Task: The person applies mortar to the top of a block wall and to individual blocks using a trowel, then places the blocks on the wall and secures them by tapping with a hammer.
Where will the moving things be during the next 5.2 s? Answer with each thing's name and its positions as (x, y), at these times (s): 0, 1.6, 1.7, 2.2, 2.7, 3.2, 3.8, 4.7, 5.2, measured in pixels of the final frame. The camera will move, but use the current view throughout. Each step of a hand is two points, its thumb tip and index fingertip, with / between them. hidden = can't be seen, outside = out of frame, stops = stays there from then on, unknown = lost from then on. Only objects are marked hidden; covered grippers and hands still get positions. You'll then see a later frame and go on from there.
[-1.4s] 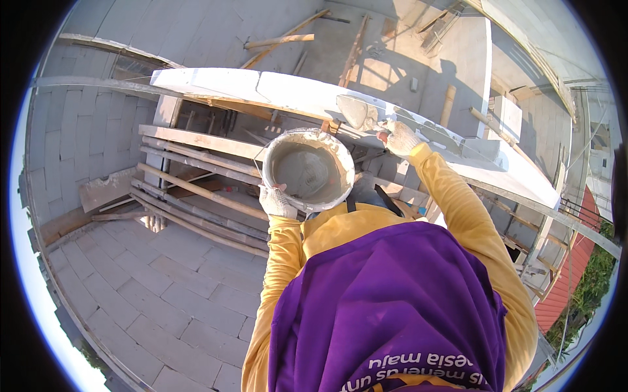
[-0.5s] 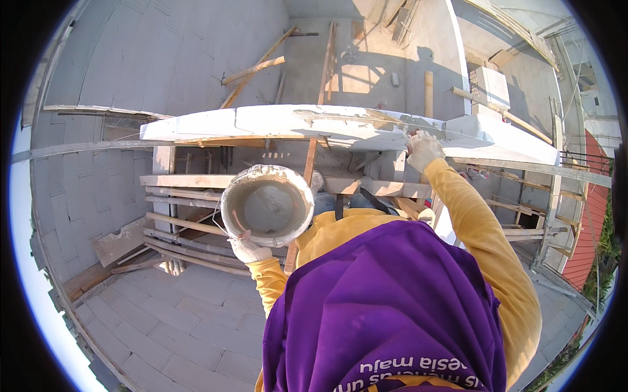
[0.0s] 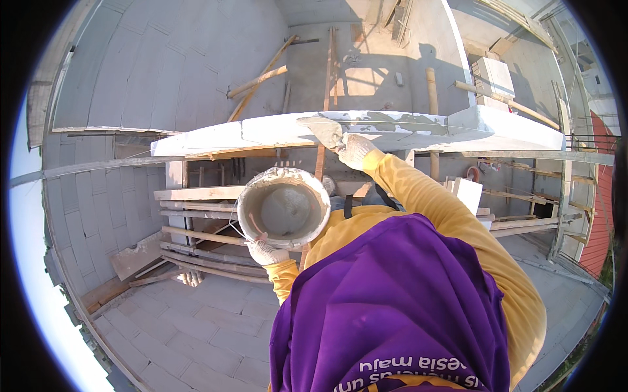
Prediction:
mortar bucket: (284, 208) (325, 182) (326, 183) (327, 176) (316, 183) (301, 181) (288, 189) (309, 181) (310, 178)
wooden-handled trowel: (327, 132) (389, 158) (382, 160) (345, 192) (332, 199) (315, 183) (291, 125) (336, 142) (323, 159)
left hand: (265, 234)/(252, 225) (298, 203)/(289, 190) (300, 202)/(291, 189) (323, 189)/(305, 164) (297, 197)/(277, 182) (283, 202)/(268, 187) (270, 207)/(261, 198) (285, 196)/(281, 188) (288, 191)/(284, 181)
right hand: (341, 150)/(345, 146) (406, 180)/(406, 180) (404, 183)/(405, 179) (369, 193)/(367, 183) (351, 198)/(365, 202) (335, 187)/(345, 183) (310, 135)/(318, 126) (358, 160)/(362, 160) (337, 173)/(343, 179)

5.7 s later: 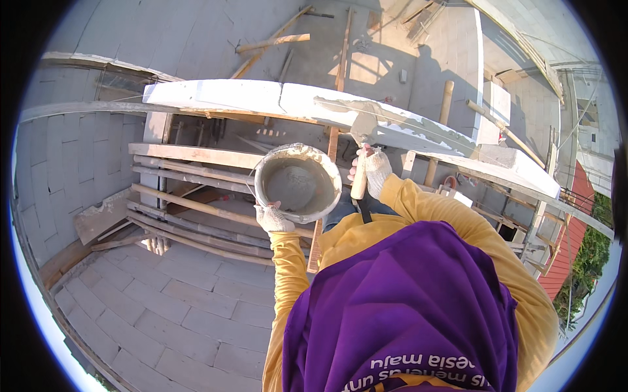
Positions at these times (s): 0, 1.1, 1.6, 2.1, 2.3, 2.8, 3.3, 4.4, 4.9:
mortar bucket: (297, 183) (330, 171) (362, 171) (361, 173) (353, 172) (354, 172) (359, 177) (365, 173) (384, 160)
wooden-handled trowel: (363, 137) (364, 161) (360, 190) (432, 173) (472, 169) (481, 186) (478, 193) (490, 191) (433, 191)
left hand: (276, 204)/(265, 191) (315, 182)/(303, 153) (352, 188)/(343, 156) (350, 187)/(344, 168) (339, 185)/(333, 165) (344, 187)/(335, 166) (352, 194)/(344, 177) (357, 189)/(349, 169) (374, 167)/(379, 160)
right hand: (367, 146)/(361, 152) (384, 177)/(381, 170) (383, 205)/(384, 194) (438, 201)/(443, 195) (470, 187)/(466, 191) (487, 201)/(481, 203) (481, 211)/(477, 215) (496, 208)/(489, 208) (425, 220)/(427, 211)

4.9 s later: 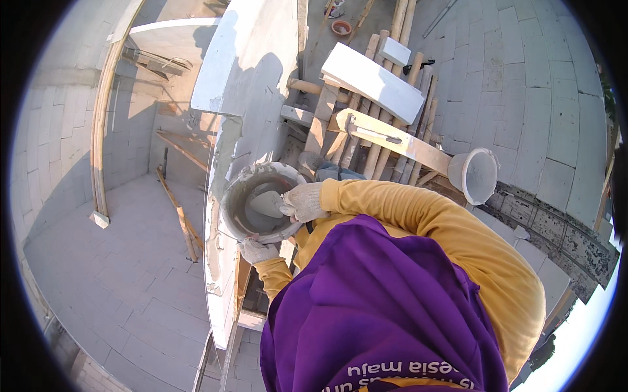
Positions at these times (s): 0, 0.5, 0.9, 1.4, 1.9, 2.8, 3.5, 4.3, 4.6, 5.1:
mortar bucket: (263, 202) (283, 173) (322, 168) (327, 170) (426, 166) (439, 161) (429, 142) (429, 142) (429, 142) hidden
wooden-handled trowel: (271, 204) (332, 194) (342, 189) (337, 183) (424, 173) (440, 169) hidden hidden hidden hidden
large white concrete block: (373, 81) (373, 81) (373, 81) (373, 81) (373, 81) (373, 81) (373, 81) (369, 86) (365, 94) (363, 75)
left hand: (260, 238)/(253, 234) (266, 207)/(262, 197) (282, 183)/(286, 170) (249, 186)/(249, 175) (248, 222)/(253, 218) (307, 170)/(309, 164) (336, 112)/(332, 121) (338, 119)/(336, 126) stops
right hand: (302, 217)/(296, 206) (284, 205)/(287, 190) (274, 191)/(277, 176) (355, 151)/(350, 158) (451, 161)/(450, 159) (448, 167)/(446, 166) (398, 97)/(398, 104) (385, 93)/(379, 98) (389, 99)/(385, 104) (397, 79)/(395, 88)

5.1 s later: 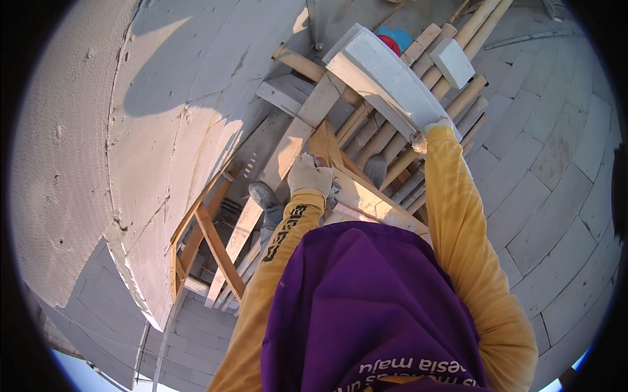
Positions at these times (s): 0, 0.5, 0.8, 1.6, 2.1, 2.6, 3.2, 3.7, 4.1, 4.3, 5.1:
large white concrete block: (391, 86) (391, 94) (391, 92) (400, 275) (128, 380) (88, 340) (121, 313) (126, 315) (126, 306) (121, 300) (122, 295)
left hand: (321, 160)/(314, 164) (323, 161)/(315, 165) (330, 163)/(319, 160) (342, 248)/(325, 227) (287, 272)/(293, 261) (207, 266)/(211, 248) (146, 271)/(148, 250) (139, 274)/(140, 252) (138, 260)/(142, 241) (139, 262)/(143, 250) (154, 237)/(152, 223)
right hand: (440, 115)/(432, 124) (422, 147)/(449, 130) (427, 137)/(445, 112) (471, 355)/(511, 328) unknown

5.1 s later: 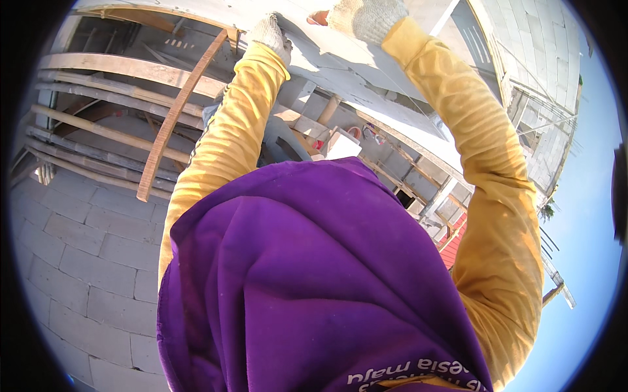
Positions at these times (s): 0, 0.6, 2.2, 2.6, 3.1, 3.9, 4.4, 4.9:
large white concrete block: (329, 37) (337, 50) (275, 2) (306, 10) stops
claw hammer: hidden hidden hidden hidden (287, 174) (287, 174) (304, 181) (479, 136)
left hand: (275, 25)/(279, 19) (293, 44)/(288, 34) (280, 33)/(293, 33) (258, 13)/(273, 19) (282, 43)/(280, 55) (247, 80)/(243, 70) (429, 65)/(423, 41) (422, 80)/(402, 46)
right hand: (315, 23)/outside (329, 36)/(363, 1) (379, 29)/(389, 2) (408, 111)/(419, 98) (298, 205)/(299, 203) (282, 197)/(289, 194) (299, 203)/(302, 206) (481, 163)/(486, 163)

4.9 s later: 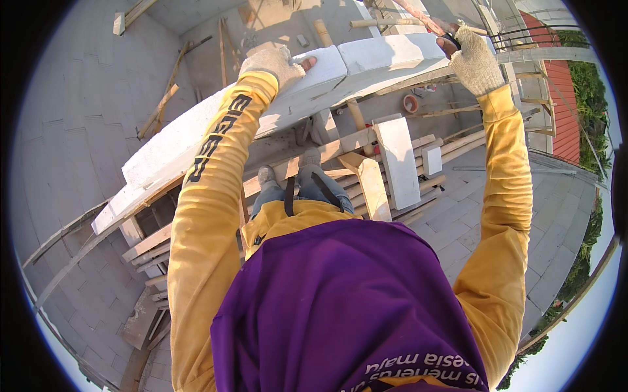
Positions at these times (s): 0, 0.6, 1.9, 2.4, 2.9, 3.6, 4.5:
claw hammer: (424, 20) (339, 36) (382, 74) outside (229, 96) (254, 107) (324, 102)
left hand: (313, 61)/(283, 59) (312, 66)/(284, 66) (189, 117)/(156, 127) (156, 150)/(162, 151) (160, 145)/(177, 148) (153, 156)/(169, 153) (219, 114)/(221, 116)
right hand: (441, 42)/(448, 35) (355, 21)/(363, 16) (399, 118)/(407, 114) (247, 96)/(253, 84) (245, 127)/(254, 118) (272, 146)/(284, 139) (349, 150)/(356, 146)

